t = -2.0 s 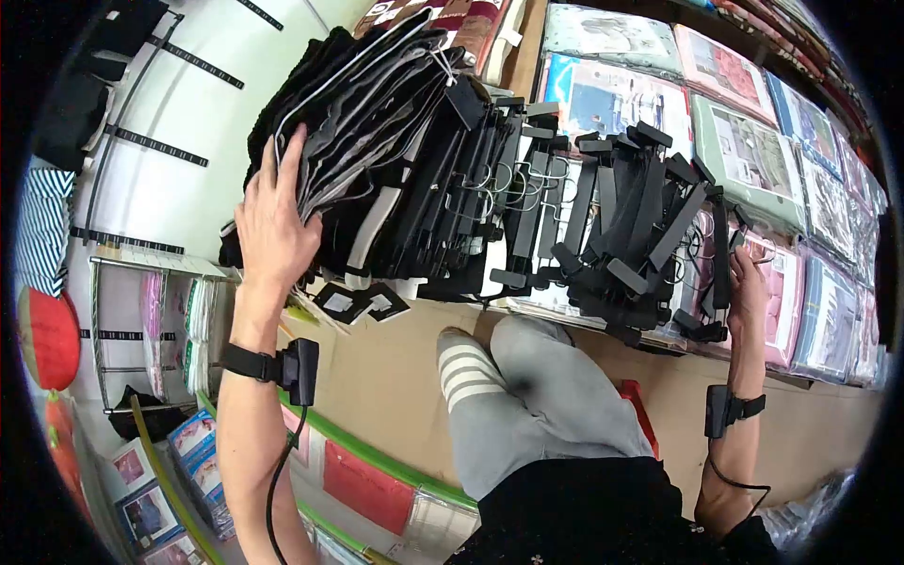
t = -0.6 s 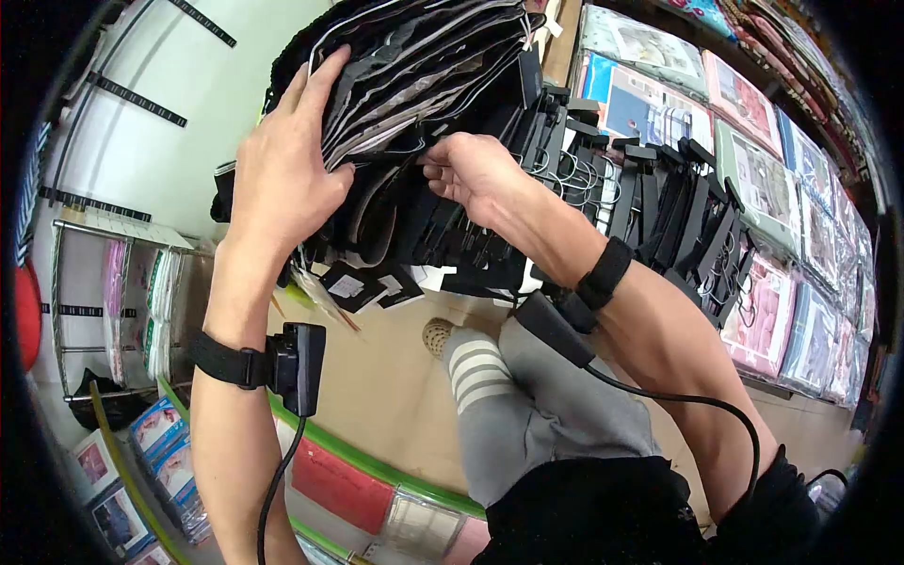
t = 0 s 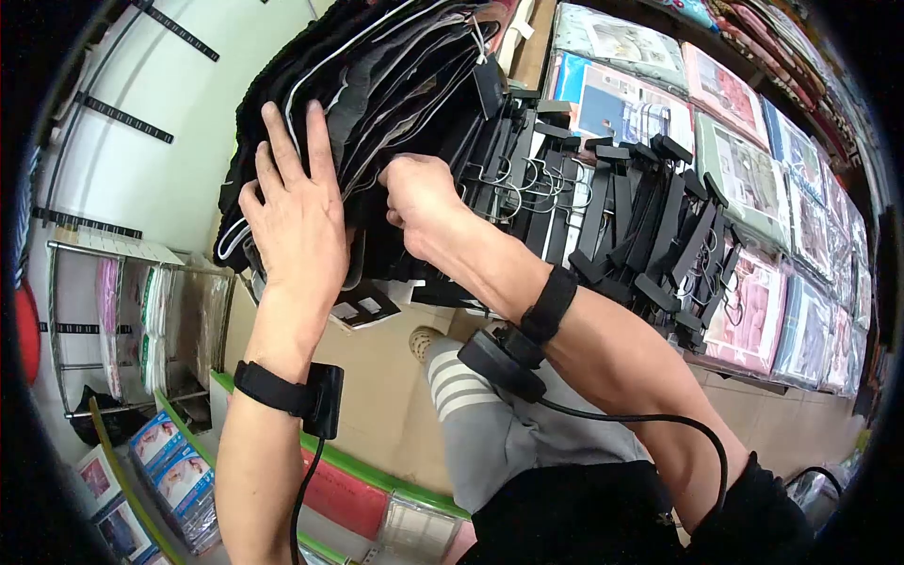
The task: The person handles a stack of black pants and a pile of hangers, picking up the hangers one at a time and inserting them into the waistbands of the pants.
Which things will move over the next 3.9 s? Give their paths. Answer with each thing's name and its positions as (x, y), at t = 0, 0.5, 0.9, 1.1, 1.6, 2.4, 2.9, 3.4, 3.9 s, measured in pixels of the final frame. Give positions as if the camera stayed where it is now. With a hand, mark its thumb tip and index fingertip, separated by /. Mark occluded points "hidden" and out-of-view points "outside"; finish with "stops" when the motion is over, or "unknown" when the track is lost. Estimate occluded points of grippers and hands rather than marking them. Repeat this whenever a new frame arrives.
stack of black pants: (360, 127) (363, 124) (362, 130) (343, 153) stops
black clip hanger: hidden hidden (447, 180) (447, 179) (439, 188) (439, 187) (547, 221) (798, 342) (806, 343)
left hand: (325, 211)/(307, 100) (329, 218)/(318, 101) (347, 227)/(322, 114) (369, 244)/(343, 137) (372, 286)/(399, 286) (382, 264)/(401, 273) (473, 337)/(487, 340) (638, 416)/(634, 405) (687, 416)/(681, 402)
right hand: (384, 176)/(378, 177) (480, 96)/(479, 90) (479, 87)/(493, 109) (479, 86)/(497, 103) (473, 85)/(487, 101) (481, 90)/(485, 100) (572, 79)/(559, 106) (783, 345)/(744, 314) (756, 345)/(753, 331)

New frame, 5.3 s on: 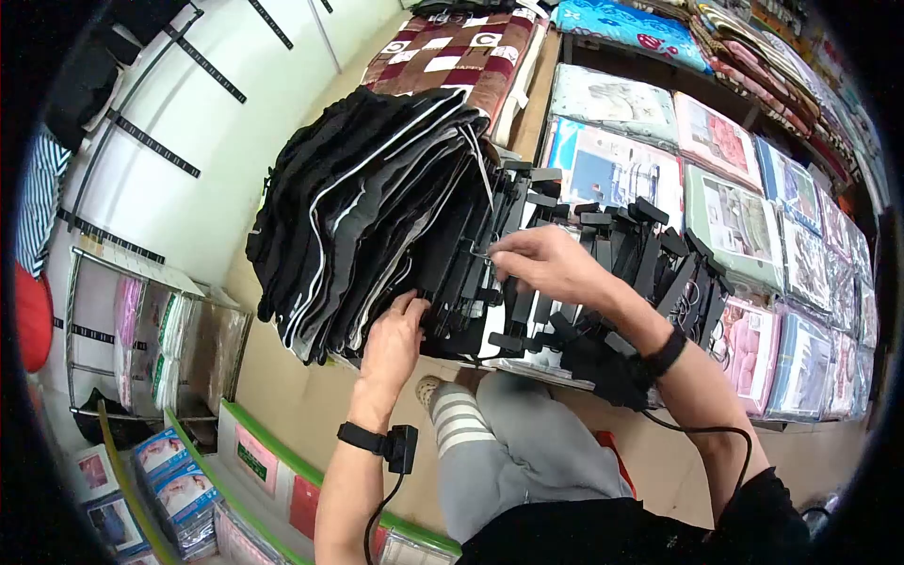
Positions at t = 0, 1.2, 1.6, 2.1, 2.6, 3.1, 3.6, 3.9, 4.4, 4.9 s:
black clip hanger: (455, 247) (448, 248) (452, 240) (468, 251) (622, 375) (729, 388) (732, 374) (728, 327) (718, 326) (714, 319)
left hand: (417, 332)/(423, 304) (428, 321)/(413, 292) (427, 319)/(409, 295) (446, 342)/(424, 315) (552, 445)/(554, 416) (649, 459)/(662, 431) (657, 453)/(673, 422) (497, 371)/(490, 334) (440, 342)/(434, 310) (440, 344)/(433, 316)
right hand: (502, 256)/(497, 261) (482, 150)/(482, 157) (489, 149)/(483, 151) (504, 155)/(502, 160) (697, 285)/(658, 276) (786, 406)/(728, 364) (728, 373)/(723, 365) (729, 323)/(723, 317) (715, 344)/(713, 341) (708, 328)/(705, 326)

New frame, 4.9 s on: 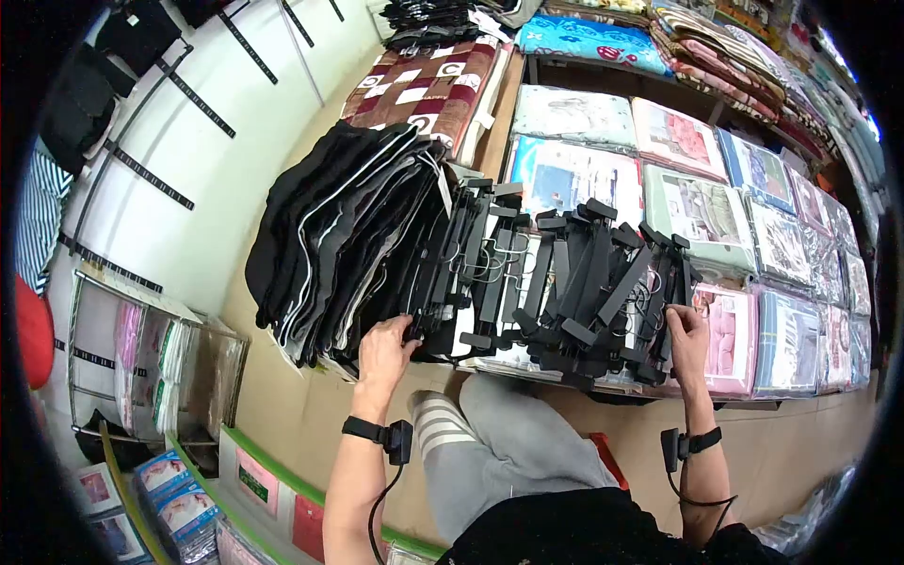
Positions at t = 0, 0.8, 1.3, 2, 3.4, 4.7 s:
black clip hanger: (438, 261) (437, 257) (432, 257) (518, 277) (674, 295) (663, 272)
left hand: (415, 344)/(408, 319) (412, 339)/(401, 316) (417, 330)/(399, 309) (486, 381)/(471, 353) (397, 327)/(392, 300) (388, 322)/(382, 299)
right hand: (670, 310)/(668, 309) (467, 196)/(480, 197) (449, 183)/(467, 187) (559, 176)/(554, 190) (662, 325)/(681, 308) (450, 193)/(458, 187)

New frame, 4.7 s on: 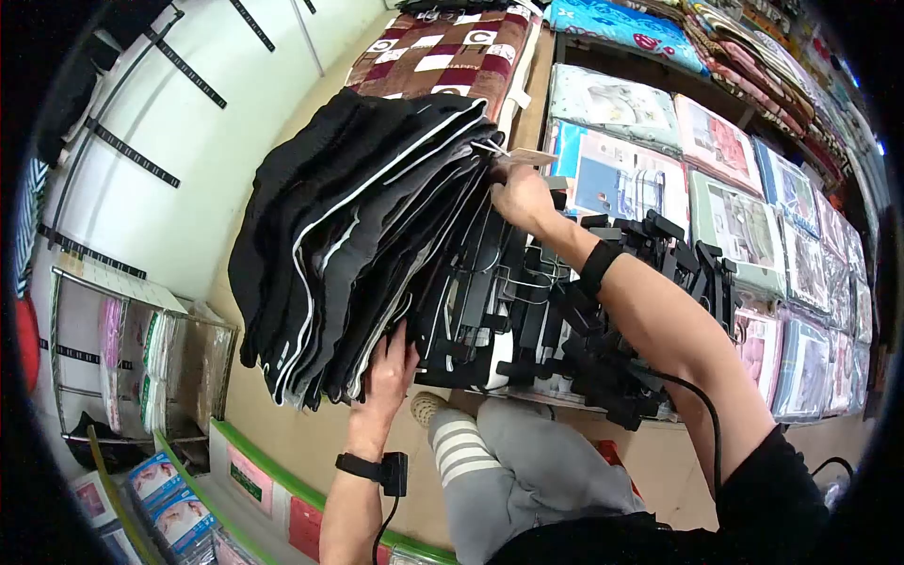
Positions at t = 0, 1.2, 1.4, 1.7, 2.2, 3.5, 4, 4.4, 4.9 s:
black clip hanger: (449, 261) (441, 269) (438, 267) (438, 266) (443, 264) (773, 391) (729, 340) (742, 340) (746, 333)
black clip hanger: hidden hidden hidden hidden hidden (497, 273) (497, 273) (497, 273) (476, 273)
left hand: (408, 347)/(402, 320) (407, 337)/(394, 317) (412, 337)/(398, 317) (412, 338)/(399, 313) (417, 340)/(401, 320) (679, 472)/(699, 451) (561, 424)/(557, 401) (462, 377)/(447, 340) (455, 346)/(437, 326)
right hand: (488, 186)/(496, 178) (483, 176)/(478, 180) (483, 170)/(475, 172) (481, 165)/(477, 173) (484, 165)/(481, 177) (800, 407)/(756, 380) (715, 352)/(714, 334) (714, 355)/(721, 340) (587, 263)/(581, 249)

